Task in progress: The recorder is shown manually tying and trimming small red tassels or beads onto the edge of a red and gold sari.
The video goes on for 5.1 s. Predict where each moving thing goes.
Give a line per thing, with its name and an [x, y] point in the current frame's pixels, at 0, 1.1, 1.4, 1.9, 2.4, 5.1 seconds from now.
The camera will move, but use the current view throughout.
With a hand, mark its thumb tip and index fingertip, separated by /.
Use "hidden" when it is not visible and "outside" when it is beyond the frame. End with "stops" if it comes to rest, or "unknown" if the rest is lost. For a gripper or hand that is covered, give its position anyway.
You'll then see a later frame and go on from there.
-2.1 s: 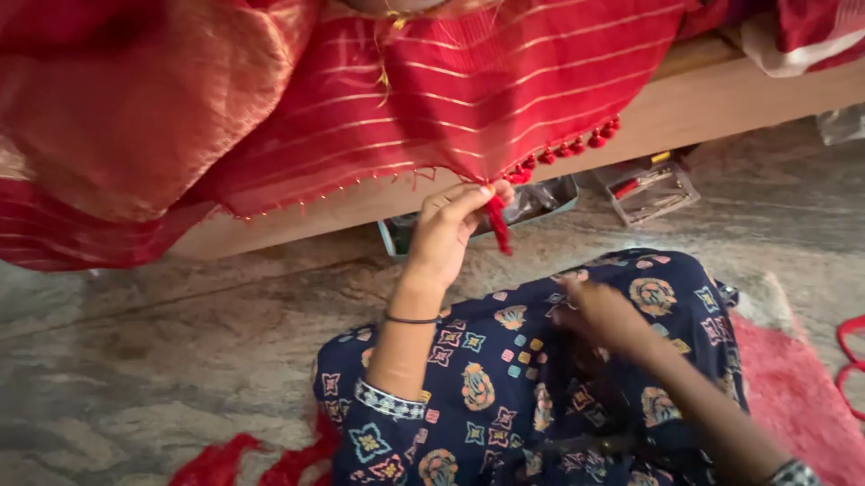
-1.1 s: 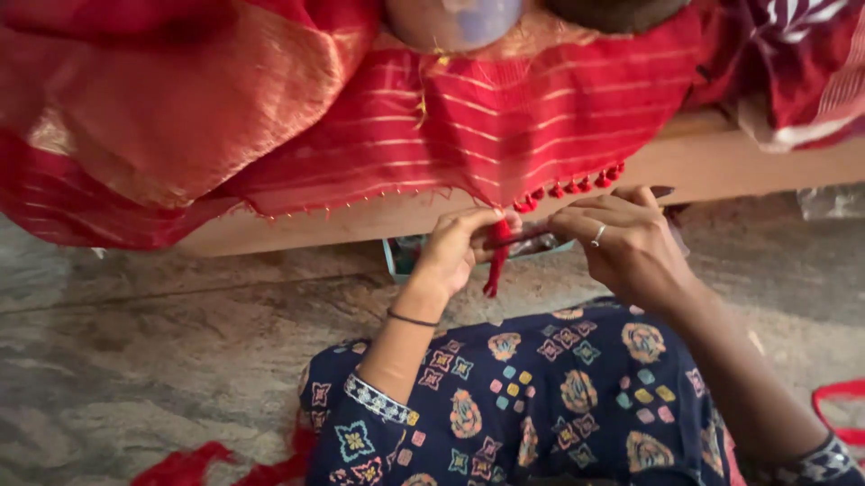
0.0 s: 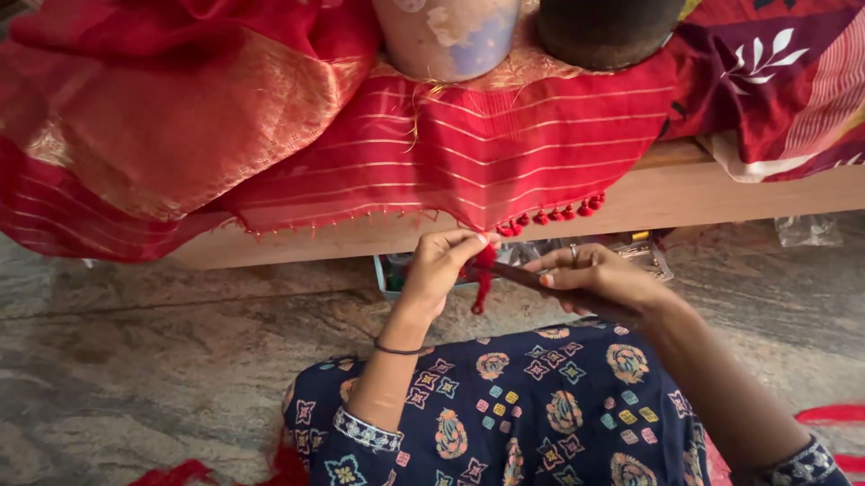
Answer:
dark brown comb: [557, 288] [522, 409] stops
left hand: [479, 238]/[494, 238] [490, 264]/[495, 263] [480, 269]/[479, 246] [484, 249]/[490, 248] [482, 249]/[483, 252] [471, 249]/[474, 255]
right hand: [546, 281]/[527, 273] [503, 257]/[494, 248] [491, 252]/[477, 254] [540, 245]/[524, 226] [466, 98]/[458, 89] [614, 419]/[595, 420]

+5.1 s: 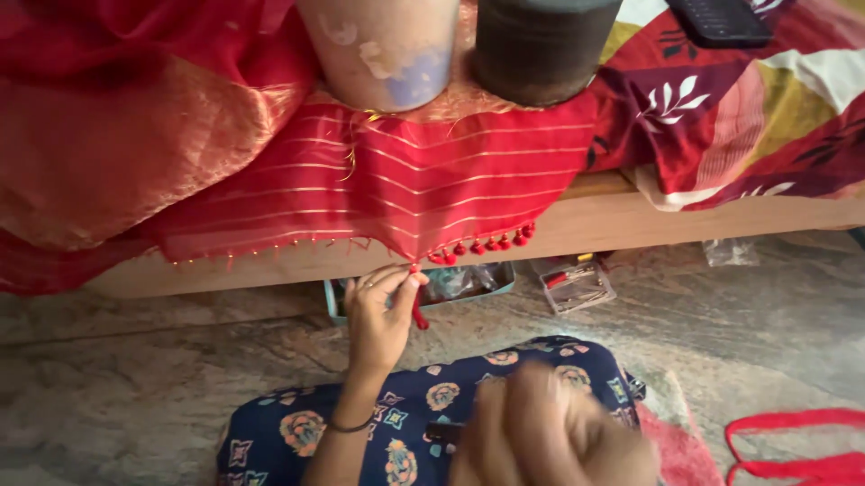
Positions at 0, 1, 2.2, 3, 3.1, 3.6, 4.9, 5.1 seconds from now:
red thread bundle: [418, 304] [413, 311] [396, 309] [408, 296] [411, 295] hidden [409, 289] [413, 321]
right hand: [531, 449]/[515, 451] [495, 342]/[495, 335] [375, 269]/[382, 261] [419, 272]/[411, 266] [430, 283]/[424, 276] [405, 275]/[388, 264] [429, 281]/[418, 269] [428, 292]/[418, 275]

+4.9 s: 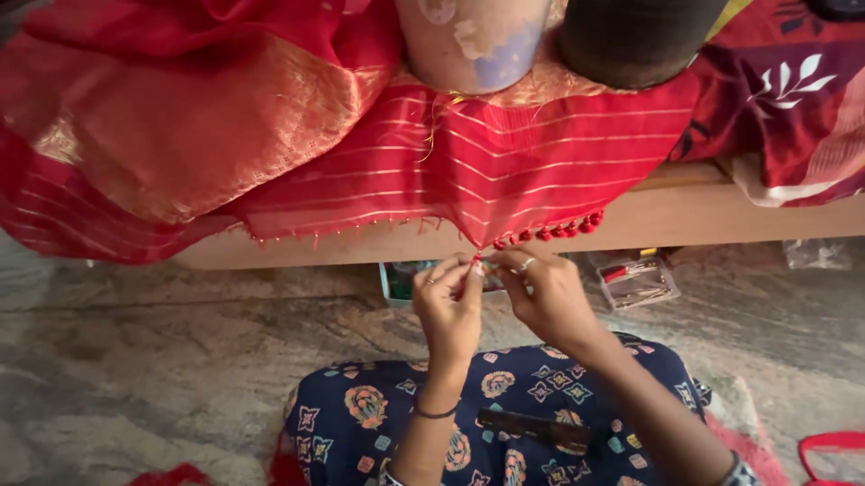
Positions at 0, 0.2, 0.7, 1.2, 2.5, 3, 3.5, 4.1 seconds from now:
red and gold sari: [412, 159] [419, 166] [417, 163] [422, 162] [421, 163] [426, 171] [420, 162] [419, 155]
red thread bundle: [476, 277] [478, 309] [479, 286] [506, 301] [504, 276] [498, 279] [493, 282] [490, 281]
left hand: [476, 268]/[477, 267] [479, 271]/[491, 278] [503, 268]/[490, 260] [502, 270]/[498, 273] [502, 269]/[497, 267] [505, 271]/[499, 269] [488, 257]/[488, 261] [475, 253]/[473, 258]
right hand: [500, 270]/[490, 257] [495, 281]/[486, 263] [505, 282]/[494, 259] [515, 256]/[509, 257] [516, 271]/[518, 265] [510, 278]/[510, 268] [512, 266]/[517, 267] [527, 259]/[525, 257]

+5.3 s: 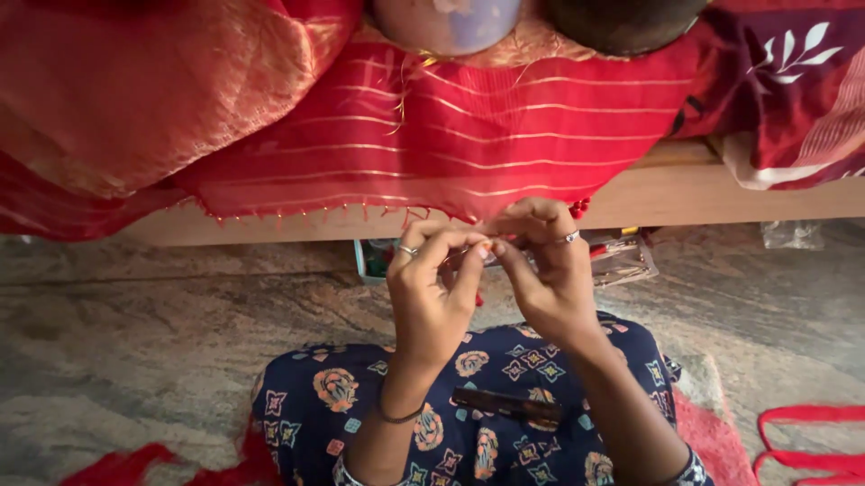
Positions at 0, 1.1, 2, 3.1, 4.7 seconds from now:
red thread bundle: [478, 286] [483, 273] [477, 279] [478, 278] [463, 259]
left hand: [479, 244]/[475, 238] [465, 238]/[463, 240] [486, 226]/[477, 247] [479, 247]/[480, 259] [455, 229]/[453, 228]
right hand: [497, 244]/[509, 223] [507, 241]/[509, 237] [503, 221]/[501, 218] [491, 263]/[493, 260] [596, 465]/[596, 476]

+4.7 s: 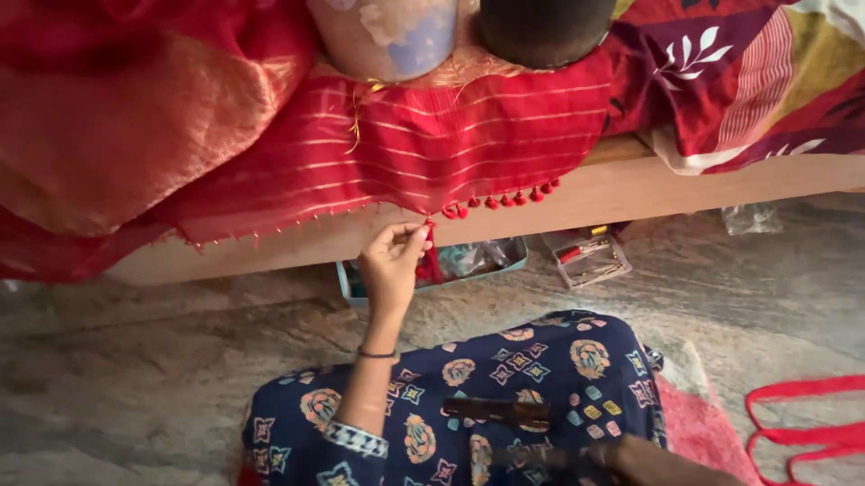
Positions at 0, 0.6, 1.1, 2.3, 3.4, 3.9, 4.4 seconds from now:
red and gold sari: [342, 151] [348, 154] [356, 151] stops
red thread bundle: [432, 259] [431, 273] [434, 274] [443, 269] [432, 309] [431, 296] [435, 301]
large metal scissors: [574, 462] [521, 332] [521, 328] [570, 291] [535, 281] stops
left hand: [423, 232]/[421, 232] [414, 249]/[418, 250] [420, 245]/[421, 246] [440, 242]/[453, 246] [435, 264]/[448, 261] stops
right hand: [579, 443]/[581, 454] [545, 365]/[560, 375] [540, 363]/[559, 374] [595, 348]/[616, 335] [557, 337]/[578, 299] [554, 333]/[586, 305] [564, 334]/[582, 305]

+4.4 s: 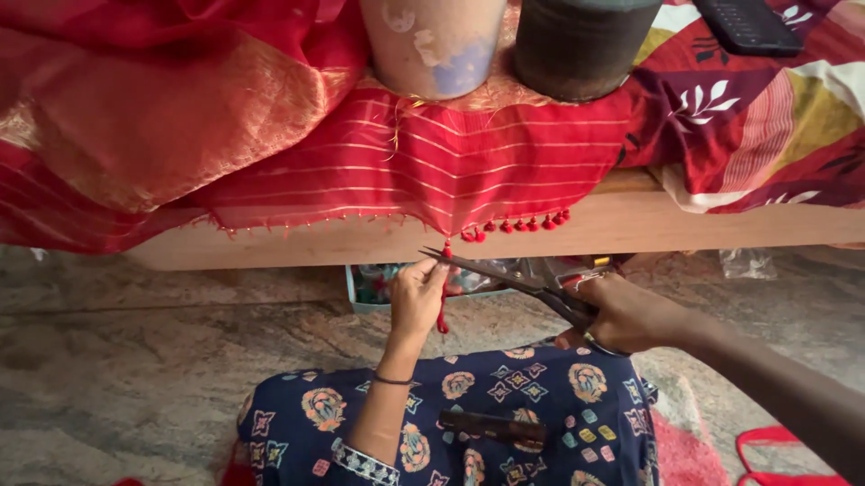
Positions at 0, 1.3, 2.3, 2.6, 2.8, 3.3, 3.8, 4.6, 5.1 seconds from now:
red and gold sari: [381, 159] [359, 172] [365, 169] [363, 172] [363, 173] [357, 172] [361, 166] stops
red thread bundle: [442, 300] [444, 331] [505, 364] stops
left hand: [444, 262]/[453, 270] [385, 264]/[394, 265] [439, 238]/[441, 231] [436, 237]/[439, 231] [438, 236]/[439, 229] [438, 232]/[436, 224] [470, 236]/[462, 217] [486, 230]/[489, 220] [499, 240]/[494, 234]
right hand: [559, 344]/[578, 318] [502, 386]/[502, 397] [567, 221]/[586, 201] [572, 216]/[580, 203] [580, 216]/[579, 217] [600, 219]/[598, 218] [615, 218]/[613, 220] [623, 222]/[618, 225] [625, 220]/[620, 225]

